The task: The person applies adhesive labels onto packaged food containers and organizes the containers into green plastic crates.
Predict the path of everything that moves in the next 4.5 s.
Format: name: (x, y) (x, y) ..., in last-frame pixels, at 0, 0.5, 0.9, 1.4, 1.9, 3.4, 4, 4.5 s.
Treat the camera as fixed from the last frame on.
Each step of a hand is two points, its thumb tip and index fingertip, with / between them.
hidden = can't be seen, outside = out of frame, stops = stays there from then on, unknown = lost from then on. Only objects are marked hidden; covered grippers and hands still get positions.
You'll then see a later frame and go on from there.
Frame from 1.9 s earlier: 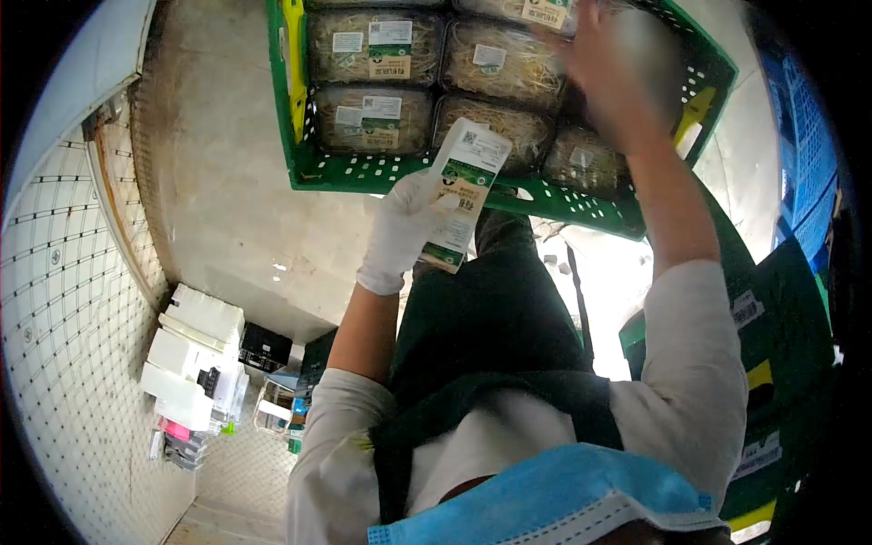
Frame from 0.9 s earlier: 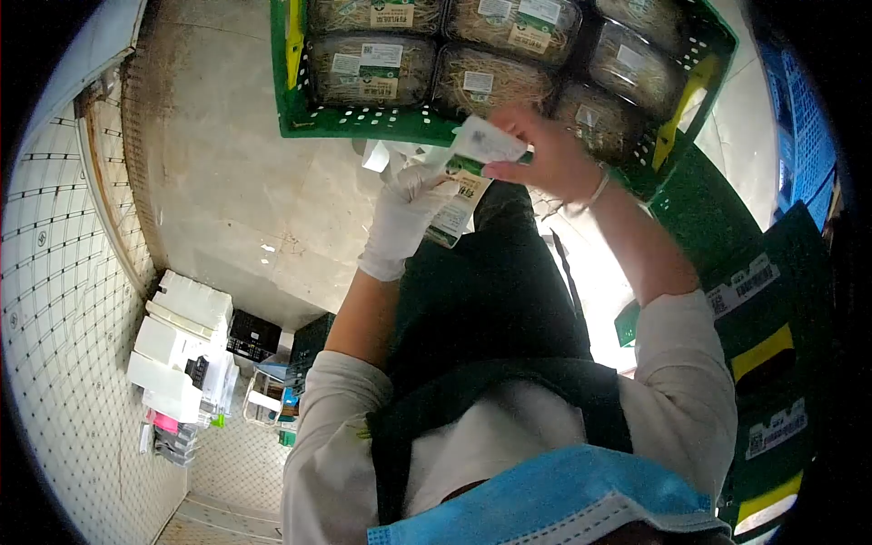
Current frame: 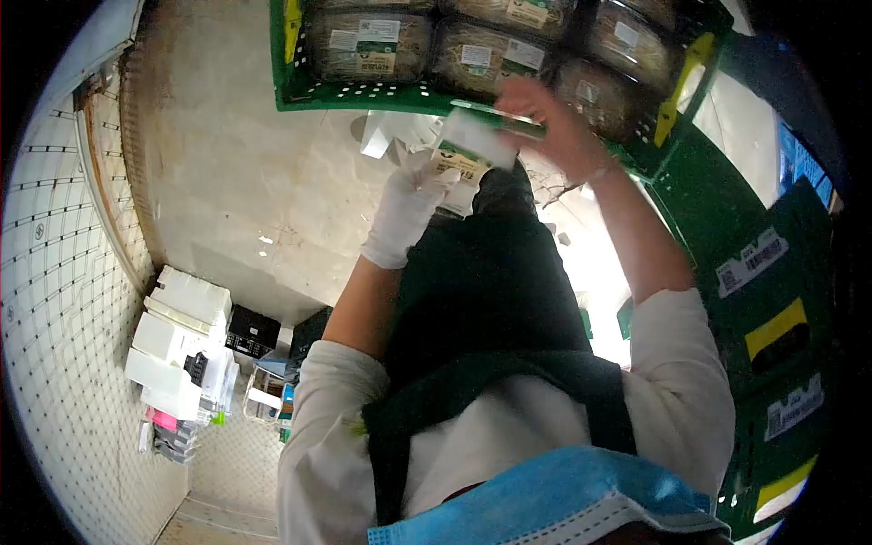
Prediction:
long strip of adhesive labels: (467, 153) (513, 178) (522, 180) (441, 115) (442, 155) (498, 95) (529, 95) (457, 40)
green and tan adhesive label: hidden (521, 174) (534, 165) (549, 163) (621, 105) stops
green and tan adhesive label: hidden hidden hidden hidden hidden (518, 91) (632, 20) outside
left hand: (450, 174)/(451, 160) (513, 158)/(512, 148) (520, 164)/(522, 160) (392, 102)/(398, 89) (427, 144)/(426, 124) (490, 61)/(492, 84) (520, 95)/(513, 80) (445, 9)/(444, 18)
right hand: (504, 133)/(510, 88) (538, 161)/(537, 144) (564, 156)/(567, 127) (559, 162)/(562, 148) (616, 113)/(636, 94) (509, 107)/(517, 78) (638, 19)/(643, 10) (663, 30)/(679, 16)

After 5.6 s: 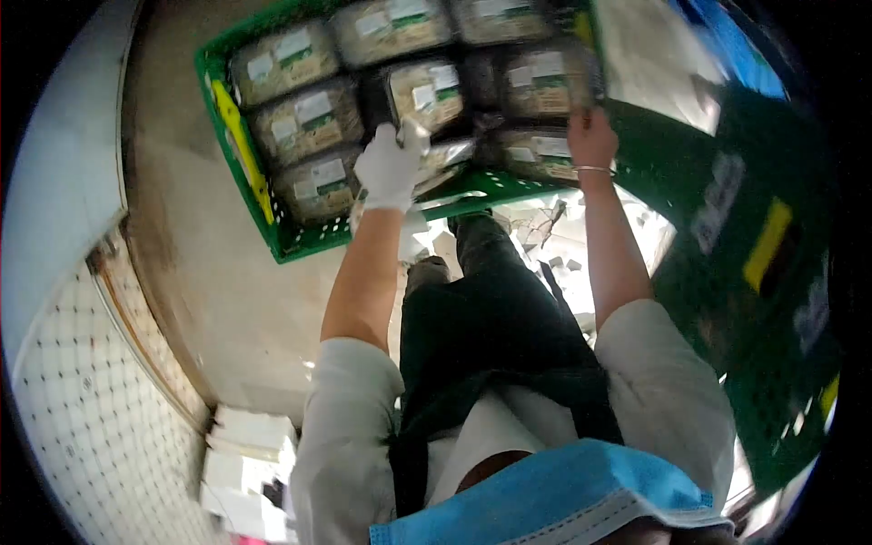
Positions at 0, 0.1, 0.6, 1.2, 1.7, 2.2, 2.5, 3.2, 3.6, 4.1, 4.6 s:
long strip of adhesive labels: (409, 153) (395, 186) hidden hidden hidden hidden (735, 475) (339, 517) (359, 499) (297, 507) (276, 504)
green and tan adhesive label: (444, 90) (460, 120) hidden hidden hidden hidden hidden hidden hidden hidden hidden
clear-lidded black tray of sprouts: (439, 163) (435, 187) outside hidden (798, 398) (798, 398) (798, 398) hidden hidden hidden hidden
clear-lidded black tray of sprouts: (541, 82) (577, 95) hidden hidden (827, 353) (826, 339) hidden hidden hidden hidden hidden
clear-lidded black tray of sprouts: (534, 154) (554, 178) hidden hidden (799, 383) (799, 383) (799, 383) hidden hidden hidden hidden
clear-lidded black tray of sprouts: (307, 123) (307, 123) (307, 123) (307, 123) (307, 123) (307, 123) (307, 123) (307, 123) (290, 131) hidden hidden
clear-lidded black tray of sprouts: (319, 187) (319, 187) (319, 187) (319, 187) (319, 187) (319, 187) (319, 187) (319, 187) (322, 226) hidden hidden
left hand: (417, 129)/(391, 139) (413, 175)/(386, 174) unknown
right hand: (572, 107)/(583, 119) (610, 140)/(621, 152) unknown

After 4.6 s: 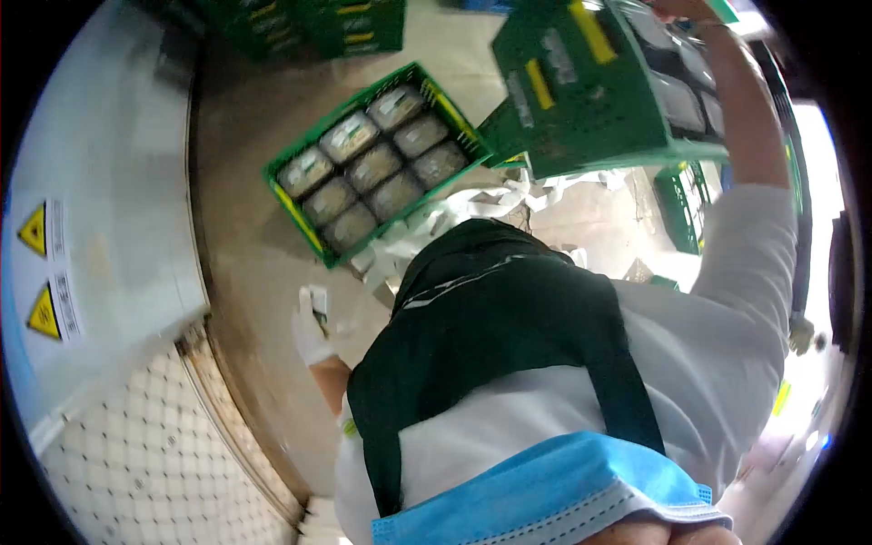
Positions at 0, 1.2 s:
long strip of adhesive labels: (317, 305) (330, 208)
clear-lidded black tray of sprouts: (395, 106) (403, 127)
left hand: (307, 293)/(318, 296) (316, 193)/(318, 192)
right hand: outside/(657, 4) (373, 122)/(373, 119)

